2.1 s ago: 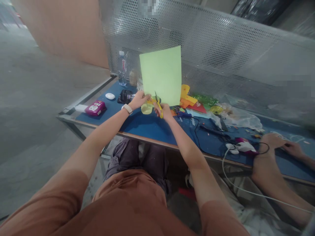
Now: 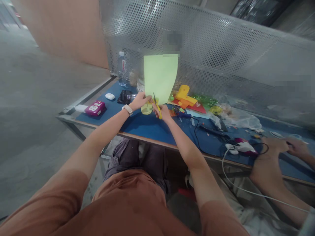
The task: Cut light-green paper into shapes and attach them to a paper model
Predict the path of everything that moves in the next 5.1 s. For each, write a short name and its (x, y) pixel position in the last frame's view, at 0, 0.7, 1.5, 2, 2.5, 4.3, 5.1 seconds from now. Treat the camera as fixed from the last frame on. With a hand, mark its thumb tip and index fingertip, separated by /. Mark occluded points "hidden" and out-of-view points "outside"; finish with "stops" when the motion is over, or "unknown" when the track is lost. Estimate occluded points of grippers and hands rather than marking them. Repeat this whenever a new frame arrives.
light-green paper sheet: (160, 77) (157, 76) (155, 78) (154, 90) (155, 90) (157, 91) (157, 92)

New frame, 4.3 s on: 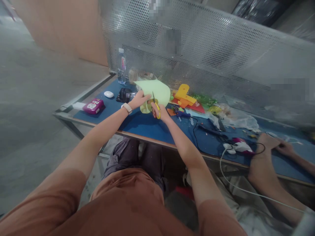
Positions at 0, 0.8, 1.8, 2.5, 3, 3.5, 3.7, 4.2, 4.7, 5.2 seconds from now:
light-green paper sheet: (157, 90) (157, 91) (157, 90) (158, 91) (159, 91) (159, 93) (160, 94) stops

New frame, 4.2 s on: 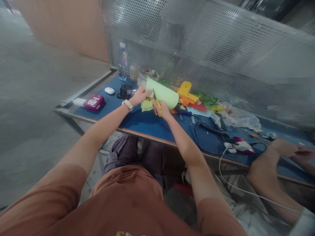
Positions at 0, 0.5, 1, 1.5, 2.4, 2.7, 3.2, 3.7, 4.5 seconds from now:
light-green paper sheet: (162, 93) (162, 94) (163, 94) (162, 93) (164, 93) (165, 93) (162, 91) (152, 90) (152, 92)
yellow-handled scissors: (157, 102) (159, 101) (160, 102) (159, 102) (160, 101) (160, 102) (161, 100) (161, 100) (168, 99)
left hand: (155, 90)/(149, 95) (156, 90)/(150, 95) (157, 92)/(150, 95) (156, 89)/(149, 94) (157, 90)/(150, 96) (156, 90)/(149, 95) (158, 92)/(152, 94) (148, 80)/(142, 85) (141, 77)/(134, 84)
right hand: (148, 97)/(156, 108) (149, 95)/(157, 108) (150, 95)/(158, 108) (149, 97)/(159, 107) (149, 99)/(160, 108) (149, 99)/(160, 107) (151, 97)/(160, 107) (151, 96)/(160, 106) (163, 87)/(164, 103)

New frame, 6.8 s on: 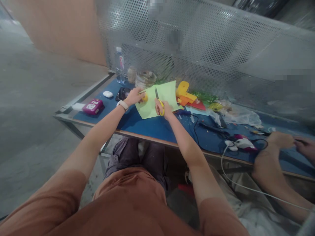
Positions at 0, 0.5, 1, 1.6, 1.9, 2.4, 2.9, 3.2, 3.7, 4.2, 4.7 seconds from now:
light-green paper sheet: (157, 99) (156, 97) (152, 99) (149, 100) (150, 98) (150, 100) (150, 102) (151, 101) (151, 99) (151, 101) (149, 104)
left hand: (145, 95)/(143, 95) (143, 90)/(143, 94) (139, 88)/(141, 88) (140, 93)/(139, 89) (141, 93)/(140, 91) unknown

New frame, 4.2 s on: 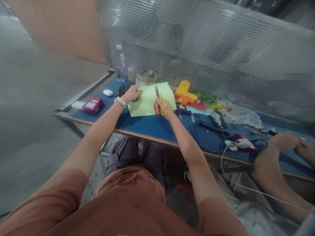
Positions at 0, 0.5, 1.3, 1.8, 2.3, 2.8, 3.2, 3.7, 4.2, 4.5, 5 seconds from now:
light-green paper sheet: (151, 100) (149, 103) (147, 106) (148, 106) (148, 101) (152, 98) (155, 97) (157, 97) (160, 98) stops
yellow-handled scissors: (160, 100) (160, 101) (159, 102) (158, 102) (158, 101) (157, 102) stops
left hand: (143, 92)/(140, 92) (143, 94)/(143, 94) (144, 97)/(144, 96) (144, 95)/(144, 96) (142, 91)/(139, 93) (144, 88)/(141, 90) (148, 86)/(145, 89) (151, 83)/(144, 90) stops
right hand: (152, 93)/(158, 106) (153, 95)/(157, 108) (150, 96)/(157, 108) (149, 96)/(156, 108) (148, 97)/(156, 107) (147, 98)/(156, 108) (147, 99)/(155, 110) (147, 98)/(155, 110) (147, 97)/(154, 110) (145, 98)/(153, 109) (144, 99)/(154, 108)

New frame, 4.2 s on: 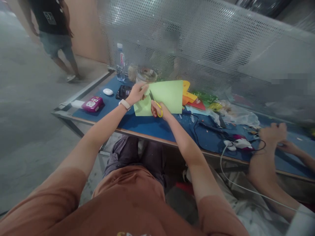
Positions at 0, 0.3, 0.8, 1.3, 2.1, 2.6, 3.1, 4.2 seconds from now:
left hand: (151, 83)/(143, 91) (150, 82)/(143, 92) (152, 83)/(144, 93) (152, 84)/(145, 93) (152, 85)/(143, 93) (152, 86)/(145, 93) (149, 89)/(144, 92) (157, 90)/(150, 96)

